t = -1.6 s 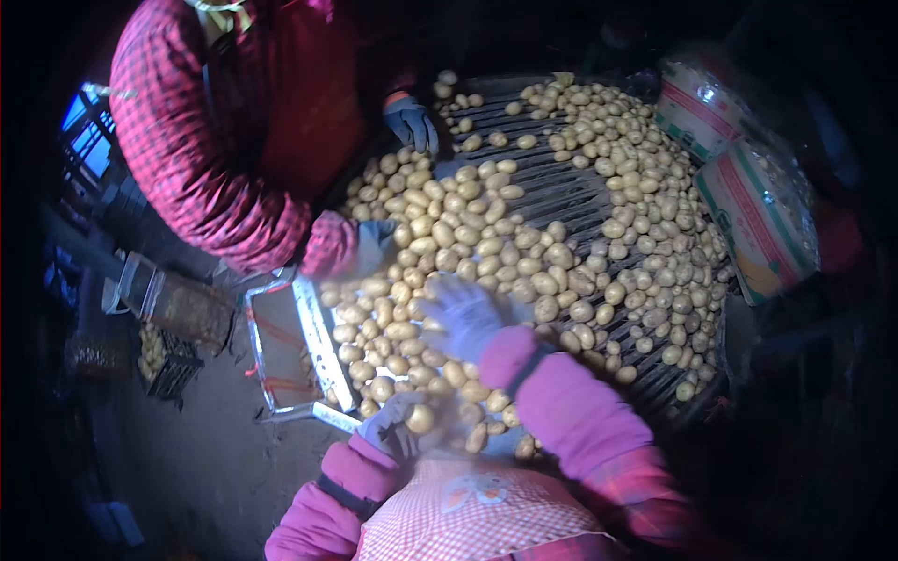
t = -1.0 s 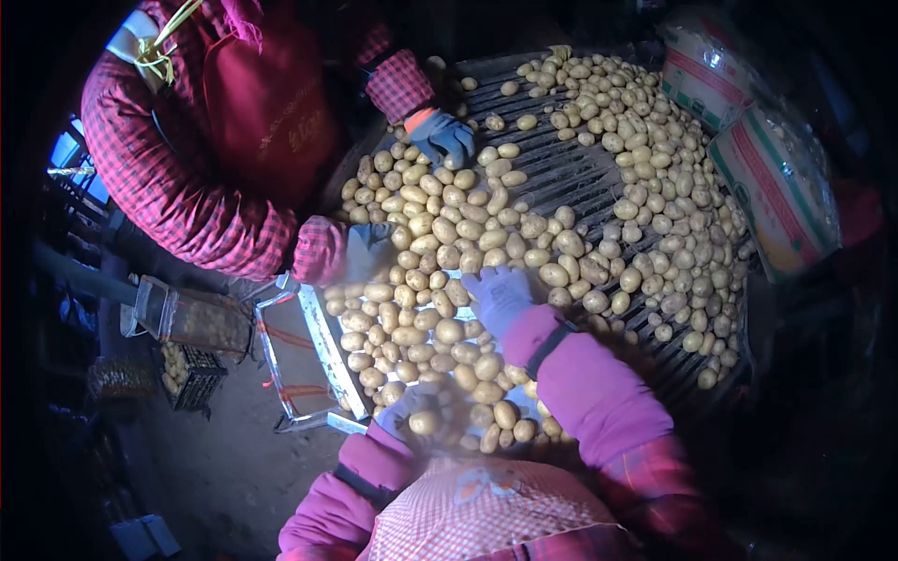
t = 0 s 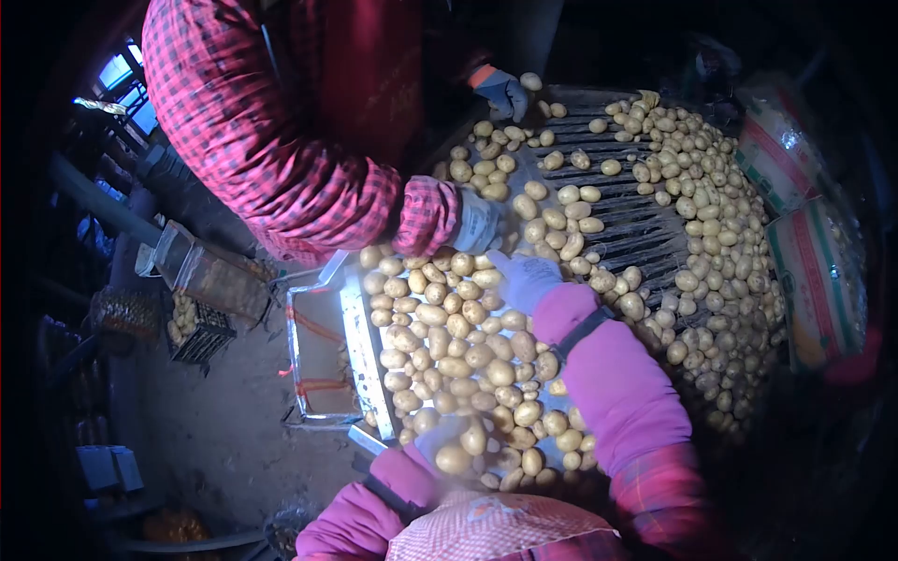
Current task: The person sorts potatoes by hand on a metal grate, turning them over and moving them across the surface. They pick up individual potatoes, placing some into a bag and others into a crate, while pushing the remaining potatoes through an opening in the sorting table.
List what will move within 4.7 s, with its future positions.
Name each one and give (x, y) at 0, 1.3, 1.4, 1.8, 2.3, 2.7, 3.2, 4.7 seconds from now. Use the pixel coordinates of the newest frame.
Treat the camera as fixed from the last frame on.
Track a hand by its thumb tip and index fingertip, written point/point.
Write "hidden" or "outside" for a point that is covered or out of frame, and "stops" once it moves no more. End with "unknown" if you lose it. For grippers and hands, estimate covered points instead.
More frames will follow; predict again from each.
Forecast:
handful of yellow potatoes: (460, 452) (449, 440) (457, 445) (465, 446) (472, 438) (466, 450) (429, 457) (471, 560)
left hand: (463, 424)/(489, 428) (423, 418)/(468, 403) (425, 418)/(477, 407) (427, 411)/(477, 406) (437, 403)/(483, 393) (440, 412)/(487, 410) (396, 422)/(443, 416) (503, 522)/(527, 534)
right hand: (499, 285)/(495, 257) (512, 310)/(515, 288) (511, 312)/(513, 290) (531, 326)/(537, 314) (523, 426)/(513, 402) (597, 334)/(610, 301) (551, 334)/(554, 316) (491, 560)/(472, 559)

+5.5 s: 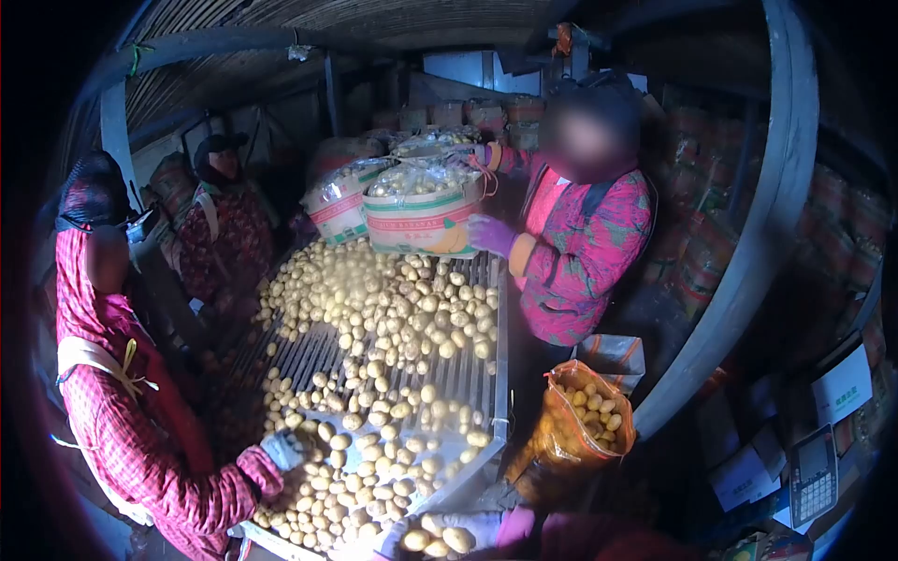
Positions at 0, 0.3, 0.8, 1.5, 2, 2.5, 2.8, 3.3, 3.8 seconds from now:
handful of yellow potatoes: (436, 540) (469, 526) (642, 504) hidden hidden hidden hidden hidden hidden
left hand: (410, 509)/(436, 508) (453, 509)/(470, 514) (650, 486)/(641, 484) (442, 507)/(446, 509) (368, 518)/(345, 498) (366, 517)/(339, 498) (364, 512)/(340, 496) stops
right hand: (433, 520)/(414, 530) (453, 512)/(444, 520) (629, 496)/(620, 497) (624, 485)/(625, 486) (549, 440)/(554, 424) (431, 295)/(448, 278) (431, 364)/(423, 363) (446, 394)/(434, 386) (422, 387)/(418, 376)

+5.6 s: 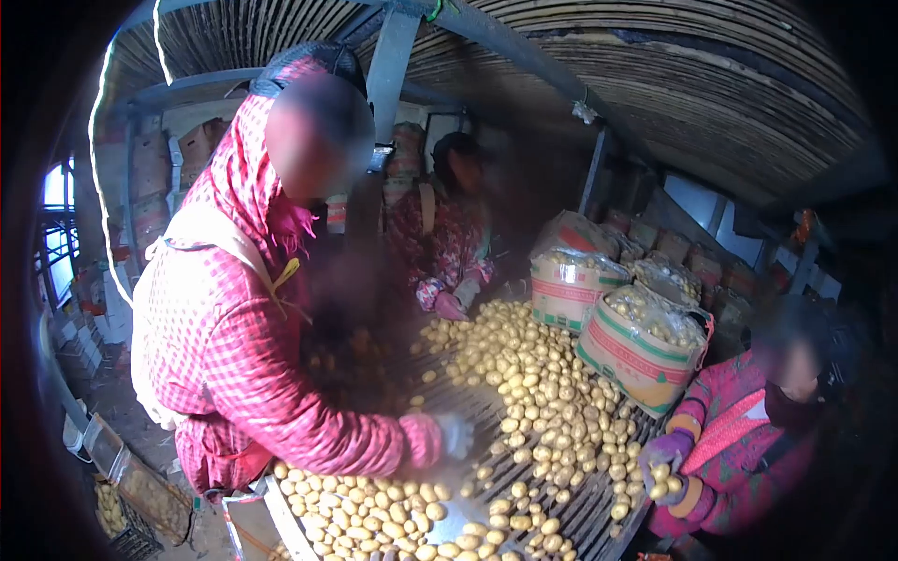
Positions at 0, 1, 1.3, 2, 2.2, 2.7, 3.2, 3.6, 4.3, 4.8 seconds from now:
right hand: outside/(538, 557) outside outside/(541, 560) (544, 542)/(557, 527) (537, 544)/(549, 518) (484, 558)/(485, 543) (471, 544)/(457, 531) outside/(428, 539) (525, 559)/(527, 549) (539, 544)/(549, 540)

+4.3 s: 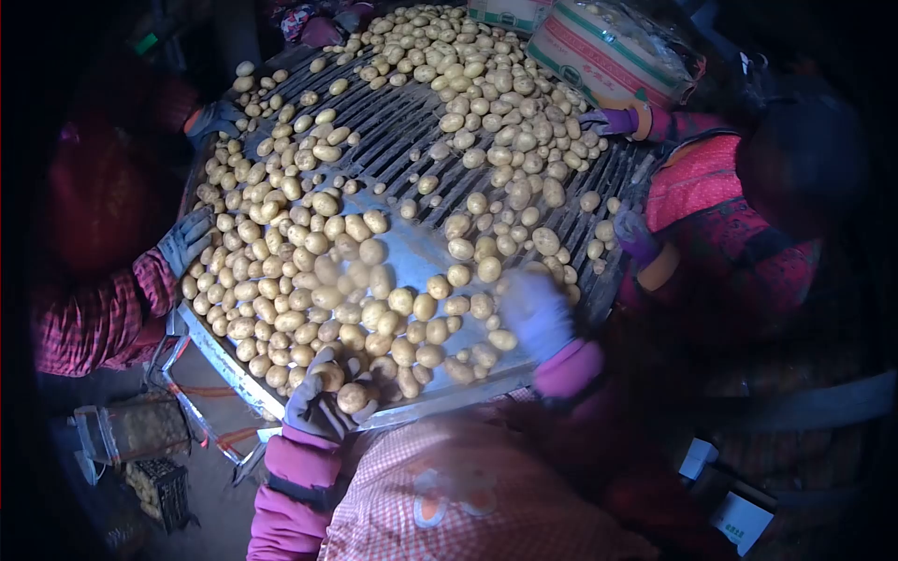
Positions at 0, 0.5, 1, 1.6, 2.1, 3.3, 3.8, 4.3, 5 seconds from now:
handful of blemished potatoes: (341, 388) (376, 386) (397, 363) (367, 377) (357, 382) (353, 368) (418, 383) (560, 479) hidden
large yellow potato: hidden hidden hidden hidden hidden (422, 267) (451, 347) (581, 479) (621, 433)
left hand: (303, 370)/(337, 353) (340, 339)/(378, 338) (366, 343)/(412, 328) (331, 367)/(374, 342) (325, 363)/(359, 342) (309, 340)/(370, 330) (381, 367)/(418, 370) (554, 460)/(545, 475) (523, 456)/(522, 447)
right hand: (505, 304)/(505, 288) (521, 279)/(530, 272) (539, 273)/(556, 243) (492, 287)/(507, 249) (571, 243)/(554, 241) (427, 274)/(420, 261) (464, 344)/(441, 335) (584, 484)/(575, 488) (591, 523)/(583, 518)

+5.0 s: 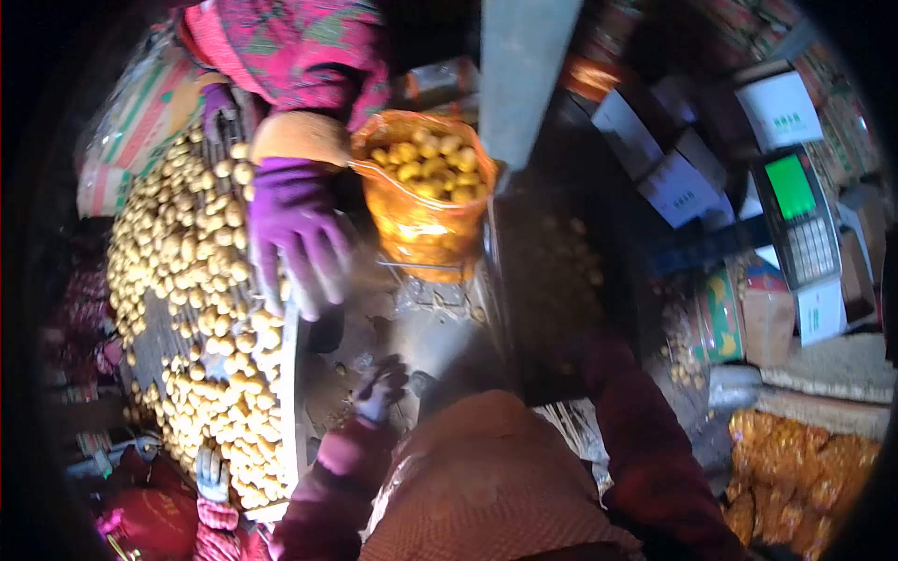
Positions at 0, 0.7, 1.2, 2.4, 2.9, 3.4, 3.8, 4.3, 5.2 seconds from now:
large yellow potato: (406, 255) (442, 172) hidden hidden hidden hidden hidden hidden hidden
left hand: (384, 372)/(389, 359) (264, 411)/(249, 410) (266, 412)/(246, 408) (268, 413)/(247, 412) (242, 435)/(219, 427) (188, 374)/(176, 385) (190, 380)/(180, 374) (182, 347)/(179, 343) (270, 527)/(273, 508)
right hand: (560, 329)/(550, 330) (426, 149)/(431, 153) (449, 157)/(435, 152) (257, 274)/(245, 258) (275, 284)/(274, 275) (261, 281)/(258, 273) (258, 286)/(254, 276) (253, 295)/(250, 285) (242, 427)/(224, 422)

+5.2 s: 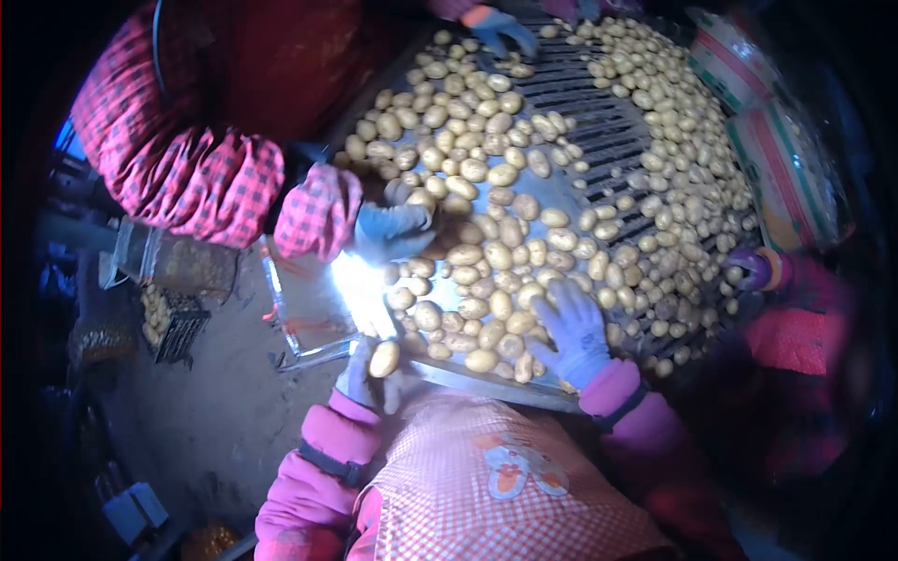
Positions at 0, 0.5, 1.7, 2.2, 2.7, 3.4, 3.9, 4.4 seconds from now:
oval yellow potato: (384, 359) (394, 371) (395, 382) (379, 375) stops
left hand: (370, 335)/(401, 336) (368, 351)/(394, 347) (395, 344)/(421, 342) (364, 335)/(396, 334) stops
right hand: (539, 337)/(545, 300) (570, 296)/(580, 271) (413, 286)/(403, 254) (563, 266)/(559, 236) (513, 210)/(513, 176) (448, 232)/(432, 201) (407, 166)/(398, 134) (532, 190)/(532, 174)

